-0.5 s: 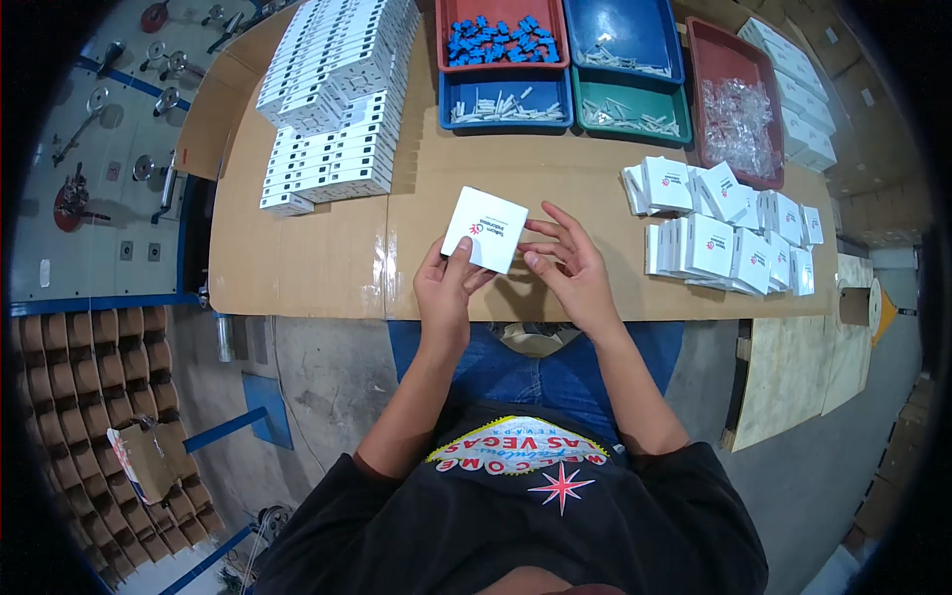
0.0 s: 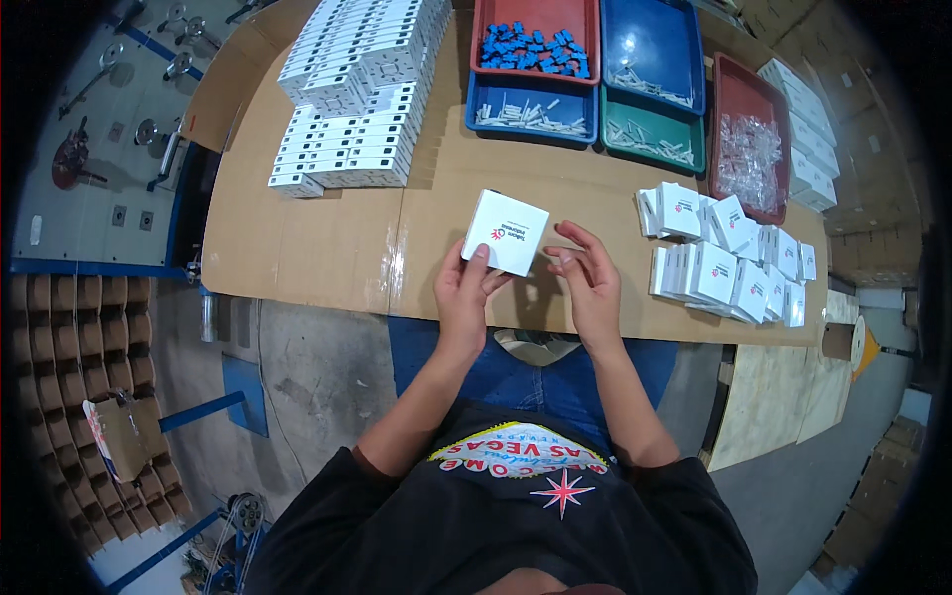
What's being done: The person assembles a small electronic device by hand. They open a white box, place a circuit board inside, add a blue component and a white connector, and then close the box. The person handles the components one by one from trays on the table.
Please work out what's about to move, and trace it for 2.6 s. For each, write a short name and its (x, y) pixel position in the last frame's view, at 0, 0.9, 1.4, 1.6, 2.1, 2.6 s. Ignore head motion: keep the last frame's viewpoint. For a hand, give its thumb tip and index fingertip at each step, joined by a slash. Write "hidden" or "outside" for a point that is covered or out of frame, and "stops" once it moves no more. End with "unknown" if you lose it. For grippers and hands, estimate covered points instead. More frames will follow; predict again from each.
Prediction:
small white product box: (506, 232) (528, 205) (443, 97) (429, 78) (413, 72) (405, 72)
left hand: (483, 248)/(489, 234) (471, 257)/(469, 240) (472, 253)/(471, 244) stops
right hand: (559, 255)/(564, 224) (548, 209)/(554, 196) (457, 100)/(470, 87) (440, 80)/(453, 71) (425, 70)/(438, 60) (412, 74)/(434, 60)

